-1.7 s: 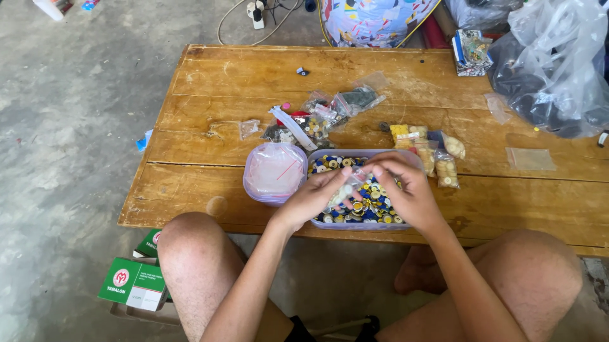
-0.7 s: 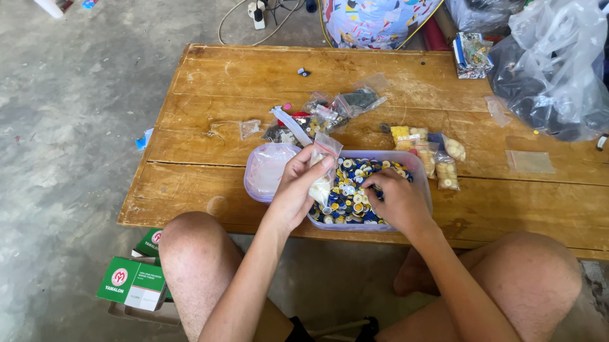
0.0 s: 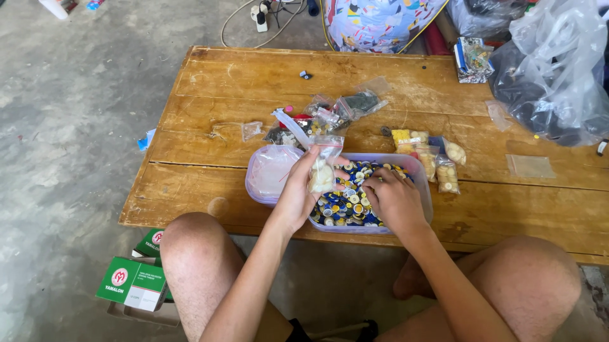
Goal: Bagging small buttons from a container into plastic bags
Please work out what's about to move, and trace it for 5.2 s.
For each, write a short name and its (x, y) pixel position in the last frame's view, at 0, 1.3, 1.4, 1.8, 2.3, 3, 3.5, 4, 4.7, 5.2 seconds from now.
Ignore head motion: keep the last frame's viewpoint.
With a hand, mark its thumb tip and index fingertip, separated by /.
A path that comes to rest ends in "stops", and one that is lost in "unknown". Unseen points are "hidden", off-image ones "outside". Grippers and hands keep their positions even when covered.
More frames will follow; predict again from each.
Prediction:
small clear zip bag of white buttons: (324, 167) (346, 194) (346, 196) (347, 198) (346, 199) (321, 162) (322, 175) (315, 172) (334, 174) (341, 167)
left hand: (315, 147)/(339, 151) (354, 173)/(366, 180) (355, 176)/(366, 187) (358, 174)/(371, 186) (354, 175)/(366, 188) (315, 151)/(328, 141) (330, 156)/(332, 153) (296, 143)/(331, 146) (335, 156)/(346, 152) (354, 174)/(348, 147)
right hand: (365, 188)/(367, 188) (357, 198)/(357, 190) (355, 201)/(352, 190) (356, 201)/(350, 192) (357, 197)/(354, 186) (368, 203)/(369, 193) (358, 210)/(355, 199) (368, 203)/(367, 196) (372, 181)/(368, 174) (374, 178)/(374, 168)

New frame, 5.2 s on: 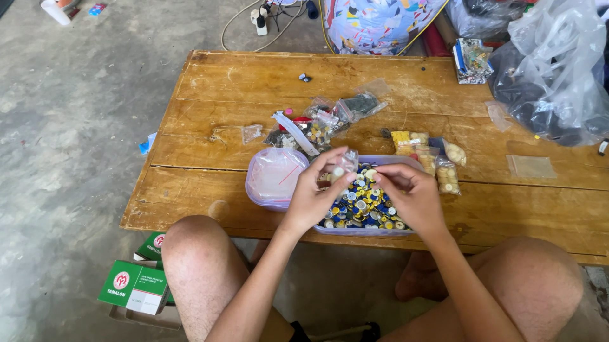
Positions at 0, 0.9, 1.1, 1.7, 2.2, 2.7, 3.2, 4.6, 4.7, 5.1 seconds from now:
small clear zip bag of white buttons: (340, 169) (325, 165) stops
left hand: (352, 176)/(347, 149) (309, 152)/(334, 159) (310, 152)/(334, 161) (311, 151)/(338, 164) (313, 150)/(339, 168) (314, 151)/(341, 169) (314, 154)/(337, 167) (336, 167)/(333, 158) stops
right hand: (373, 180)/(373, 169) (354, 211)/(349, 200) (348, 217)/(344, 201) (356, 204)/(351, 201) (356, 210)/(358, 201) (373, 198)/(377, 185) (368, 199)/(363, 181) (346, 207)/(343, 196) (348, 208)/(344, 200) (339, 215)/(336, 206)

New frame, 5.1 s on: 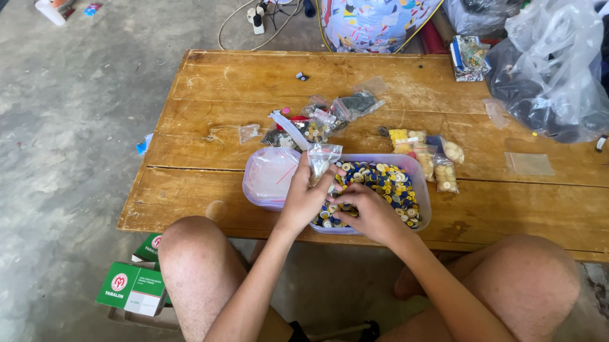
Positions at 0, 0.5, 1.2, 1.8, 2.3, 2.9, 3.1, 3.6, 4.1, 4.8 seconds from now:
small clear zip bag of white buttons: (324, 163) (324, 164) (322, 163) (312, 167) (309, 164) (307, 161) (309, 163) (309, 165) (314, 167) (316, 171)
left hand: (334, 167)/(332, 158) (335, 167)/(333, 157) (332, 167)/(331, 159) (298, 147)/(326, 158) (291, 147)/(315, 142) (289, 148)/(306, 138) (291, 148)/(310, 140) (291, 147)/(314, 141) (297, 146)/(328, 154) (298, 148)/(328, 156)
right hand: (336, 214)/(333, 205) (334, 212)/(332, 201) (352, 188)/(346, 188) (365, 193)/(367, 177) (372, 186)/(356, 167) (344, 205)/(346, 204) (366, 201)/(368, 194) (323, 216)/(319, 212) (342, 203)/(343, 200) (346, 212)/(343, 212)

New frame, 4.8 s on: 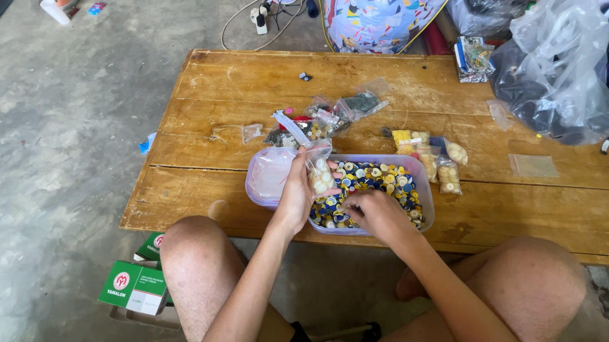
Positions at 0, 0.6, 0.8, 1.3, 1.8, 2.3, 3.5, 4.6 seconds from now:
small clear zip bag of white buttons: (320, 171) (327, 177) (334, 181) (346, 194) (347, 170) (323, 159) (323, 160) (317, 158)
left hand: (302, 147)/(332, 156) (321, 154)/(338, 161) (335, 162)/(346, 168) (354, 175)/(363, 181) (352, 184)/(355, 175) (318, 153)/(334, 149) (318, 152)/(329, 149) (307, 151)/(324, 142)
right hand: (349, 213)/(346, 213) (360, 191)/(359, 179) (365, 178)/(364, 168) (366, 177)/(360, 180) (380, 172)/(368, 179) (354, 196)/(357, 196) (341, 208)/(341, 198) (345, 203)/(345, 196)

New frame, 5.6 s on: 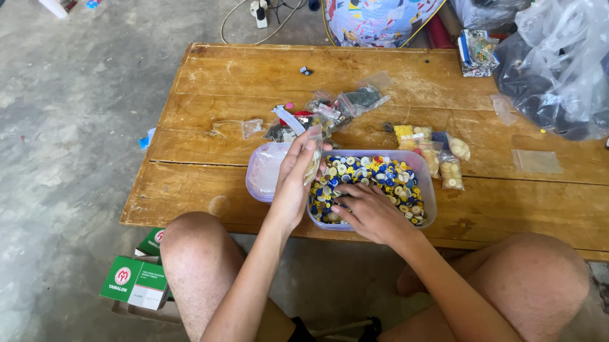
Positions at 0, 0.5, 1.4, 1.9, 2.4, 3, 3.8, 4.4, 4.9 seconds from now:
small clear zip bag of white buttons: (312, 158) (321, 157) (347, 178) (338, 167) (339, 167) (338, 166) (337, 168) (334, 177) (332, 175)
small white button: hidden (345, 181) (363, 171) hidden hidden hidden hidden hidden hidden
left hand: (310, 143)/(319, 129) (326, 148)/(327, 132) (362, 194)/(358, 161) (356, 179)/(344, 146) (358, 177)/(345, 146) (356, 175)/(345, 146) (355, 180)/(339, 156) (356, 176)/(357, 167) (348, 176)/(352, 165)
right hand: (335, 209)/(335, 202) (355, 186)/(348, 176) (366, 173)/(367, 167) (334, 215)/(340, 207) (327, 220)/(334, 214) (347, 185)/(352, 181) (373, 160)/(361, 158) (367, 170)/(355, 166) (371, 164)/(359, 160)

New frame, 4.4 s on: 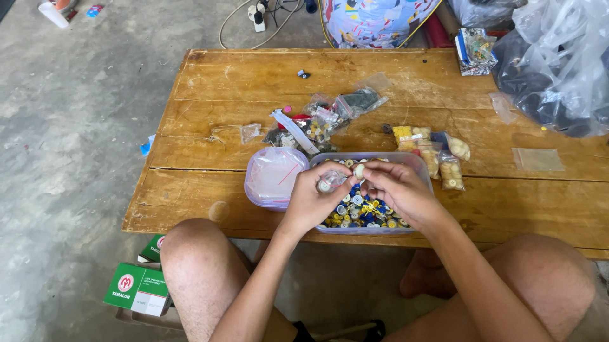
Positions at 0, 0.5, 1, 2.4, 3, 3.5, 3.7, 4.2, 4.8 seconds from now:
small clear zip bag of white buttons: (331, 181) (329, 179) (341, 187) (343, 188) (349, 177) (339, 162) (330, 160) (312, 156) (320, 158)
left hand: (353, 180)/(354, 171) (346, 180)/(350, 169) (366, 203)/(351, 159) (366, 203)/(353, 153) (359, 193)/(358, 176) (351, 175)/(347, 165) (348, 169)/(345, 159) (322, 154)/(325, 145) (325, 156)/(327, 146)
right hand: (365, 173)/(353, 169) (369, 167)/(357, 163) (363, 172)/(358, 155) (355, 183)/(348, 181) (362, 173)/(361, 168) (376, 165)/(372, 158) (371, 194)/(375, 176) (341, 204)/(332, 184) (362, 205)/(348, 191)

